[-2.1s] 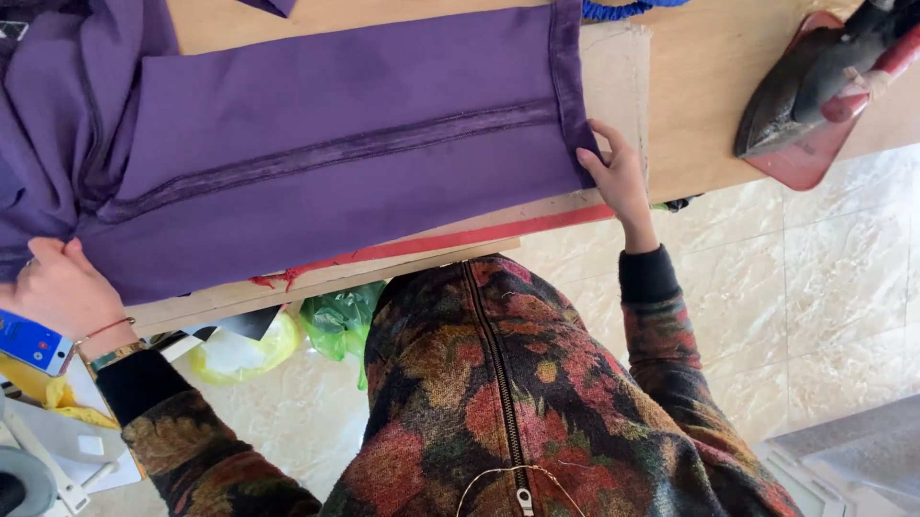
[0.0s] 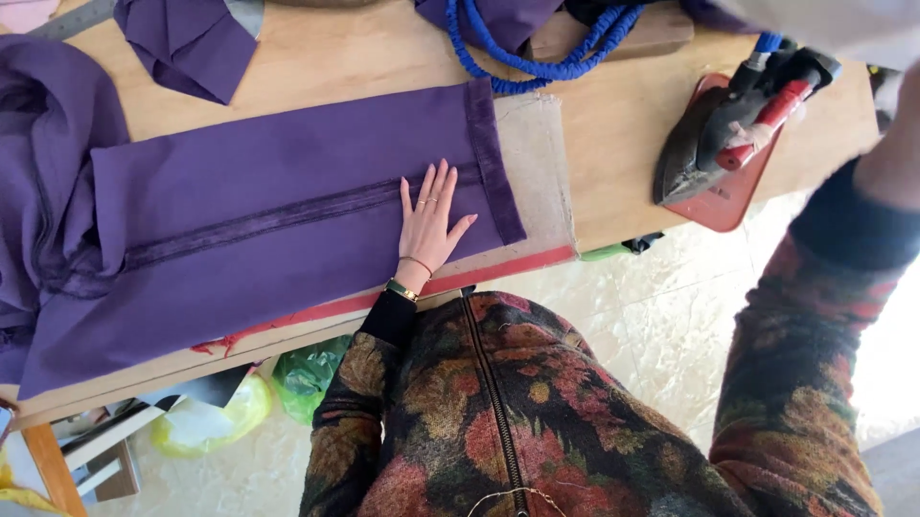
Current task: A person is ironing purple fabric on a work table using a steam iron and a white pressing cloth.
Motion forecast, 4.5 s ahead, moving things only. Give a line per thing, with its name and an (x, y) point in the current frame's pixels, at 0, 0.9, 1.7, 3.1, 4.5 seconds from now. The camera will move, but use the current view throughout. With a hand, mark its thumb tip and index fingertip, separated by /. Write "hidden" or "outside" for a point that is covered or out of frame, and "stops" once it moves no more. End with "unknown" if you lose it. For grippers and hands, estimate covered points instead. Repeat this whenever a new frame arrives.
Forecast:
purple trousers: (244, 223) (44, 296) stops
white pressing cloth: (848, 26) (528, 301) (443, 200) (454, 183) (430, 215)
steam iron with red handle: (726, 132) (726, 132) (726, 132) (726, 132) (486, 191)
left hand: (476, 215)/(455, 169) (488, 363)/(493, 358) (362, 218)/(325, 195) (484, 219)/(467, 174) (392, 229)/(361, 201)
right hand: (811, 165)/(805, 150) (621, 325)/(595, 305) (508, 74)/(520, 50) (521, 203)/(521, 171) (473, 211)/(460, 156)

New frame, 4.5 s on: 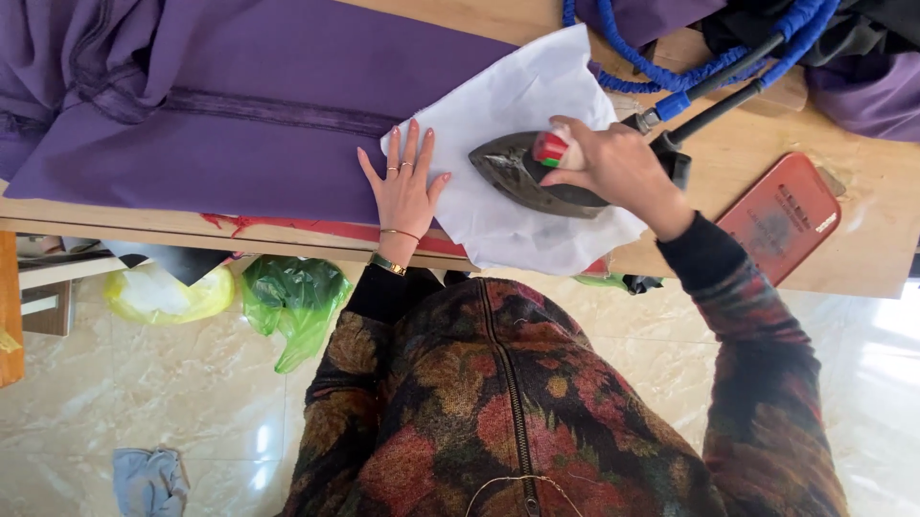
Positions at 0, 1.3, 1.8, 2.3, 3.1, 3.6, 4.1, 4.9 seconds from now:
steam iron with red handle: (568, 169) (504, 136) (481, 143) (474, 143) (479, 145) (482, 143) (478, 135) (460, 141)
left hand: (449, 172)/(431, 131) (351, 143)/(326, 101) stops
right hand: (545, 185)/(557, 125) (474, 137)/(526, 117) (447, 136)/(501, 122) (440, 133)/(498, 121) (440, 135)/(496, 125) (439, 132)/(494, 121) (439, 122)/(493, 108) (419, 130)/(481, 123)

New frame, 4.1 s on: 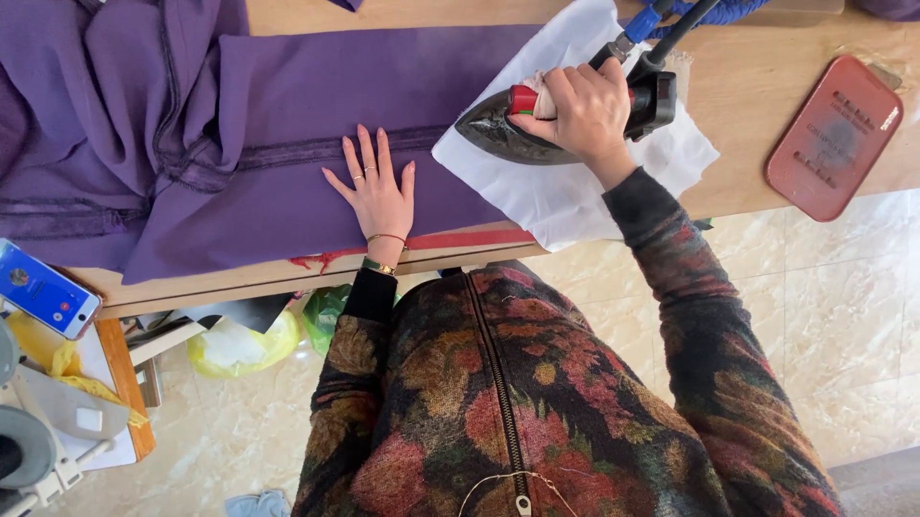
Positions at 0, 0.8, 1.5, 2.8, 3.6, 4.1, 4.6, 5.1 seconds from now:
steam iron with red handle: (558, 118) (541, 128) (542, 124) (536, 120) (484, 128) (516, 123) (550, 114) (552, 110)
left hand: (411, 161)/(380, 129) (411, 160)/(380, 128) (414, 161)/(383, 129) (410, 162)/(365, 130) (402, 158)/(356, 132) (392, 159)/(348, 138) (398, 160)/(355, 137) (462, 158)/(429, 131)
right hand: (509, 116)/(555, 90) (489, 129)/(545, 107) (490, 128)/(535, 102) (483, 127)/(532, 100) (420, 137)/(477, 112) (455, 137)/(504, 105) (501, 132)/(542, 96) (493, 112)/(538, 82)

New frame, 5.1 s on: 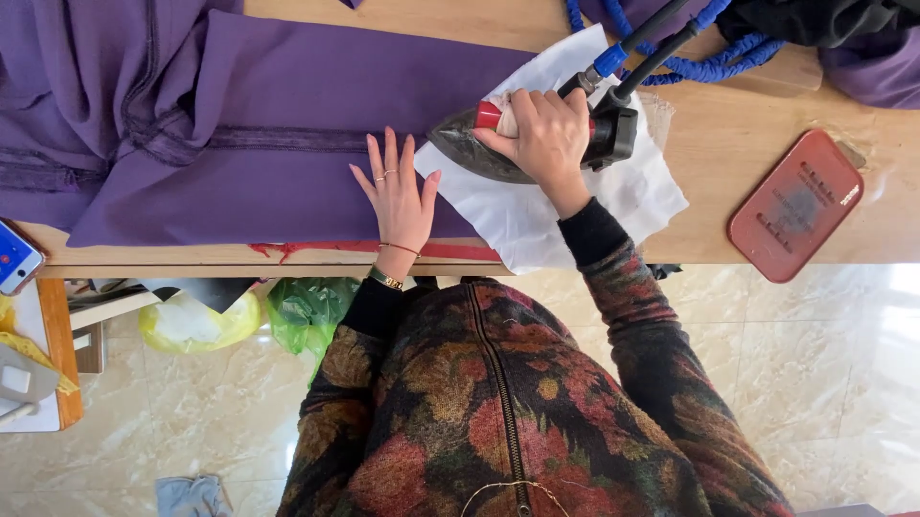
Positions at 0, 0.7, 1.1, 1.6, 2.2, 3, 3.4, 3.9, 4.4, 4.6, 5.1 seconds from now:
steam iron with red handle: (529, 136) (548, 130) (537, 135) (508, 152) (427, 157) (600, 155) (612, 145) (618, 143) (621, 149) (621, 154) (702, 194)
left hand: (438, 168)/(410, 136) (447, 182)/(411, 146) (441, 189)/(408, 154) (434, 195)/(400, 164) (409, 198)/(367, 167) (479, 199)/(457, 155) (499, 188)/(473, 147) (500, 188)/(471, 149) (504, 192)/(474, 155) (503, 193)/(472, 157) (510, 199)/(479, 161)
right hand: (471, 130)/(519, 107) (473, 134)/(515, 109) (467, 135)/(520, 114) (459, 147)/(516, 128) (379, 150)/(440, 131) (551, 150)/(603, 126) (555, 151)/(604, 128) (557, 153)/(605, 126) (553, 162)/(610, 134) (578, 134)/(607, 134) (665, 186)/(682, 168)

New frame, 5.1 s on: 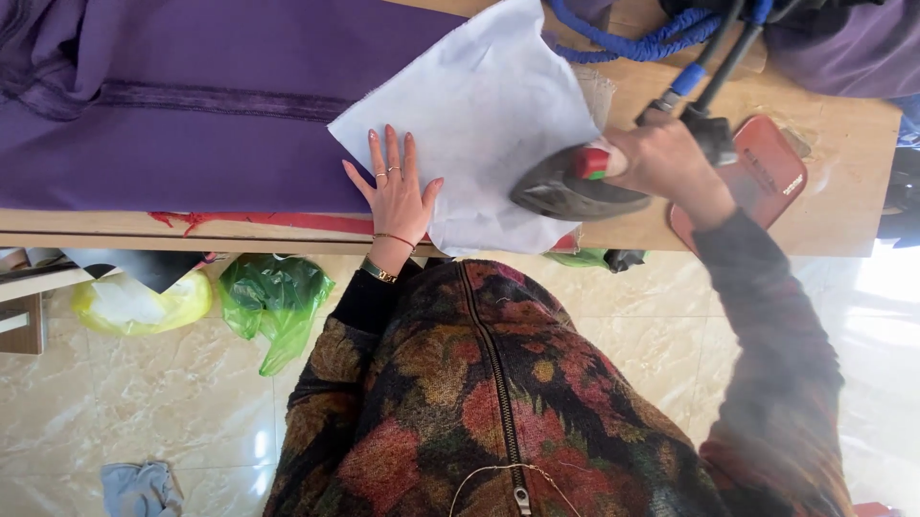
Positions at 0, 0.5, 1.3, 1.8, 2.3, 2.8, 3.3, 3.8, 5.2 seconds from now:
purple trousers: (172, 101) (172, 101) (172, 101) (172, 101) (172, 101) (172, 101) (175, 75) (167, 79) hidden
white pressing cloth: (477, 132) (477, 132) (483, 121) (467, 124) (507, 133) (670, 125) hidden hidden hidden
steam iron with red handle: (618, 172) (747, 180) (724, 175) stops
left hand: (440, 177)/(408, 134) (437, 184)/(408, 137) (352, 140)/(342, 112) (354, 140)/(335, 125) (437, 235)/(438, 225) (313, 152)/(302, 101) (180, 114)/(160, 72) (159, 106)/(155, 107) unknown
right hand: (599, 168)/(614, 150) (781, 165)/(765, 186) (644, 190)/(659, 138) (410, 203)/(411, 169) (435, 205)/(442, 171) (651, 66)/(668, 70) (539, 129)/(552, 114) (530, 135)/(536, 141) (410, 190)/(409, 174)

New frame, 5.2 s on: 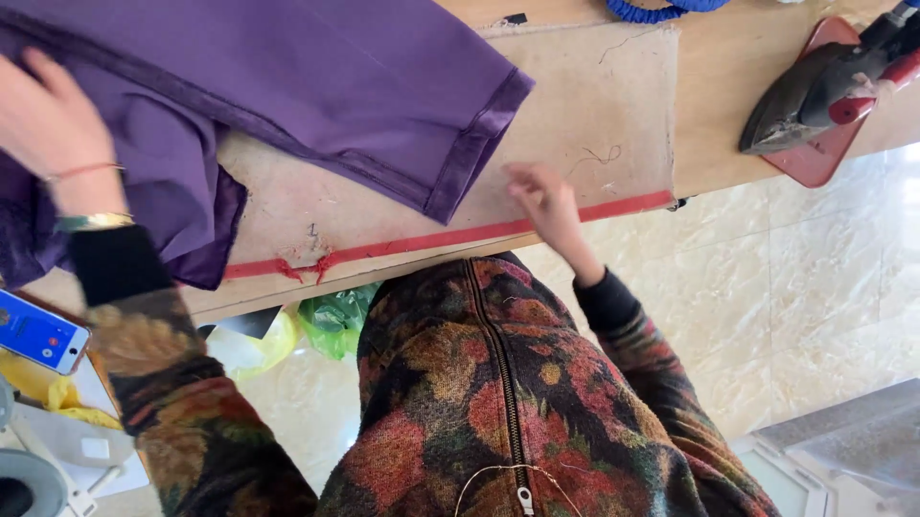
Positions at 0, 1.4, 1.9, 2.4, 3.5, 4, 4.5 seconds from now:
purple trousers: hidden (316, 140) (365, 165) stops
white pressing cloth: hidden outside outside hidden (694, 97) (545, 137) (531, 126)
right hand: (509, 185)/(505, 170) (548, 114)/(546, 61) outside unknown

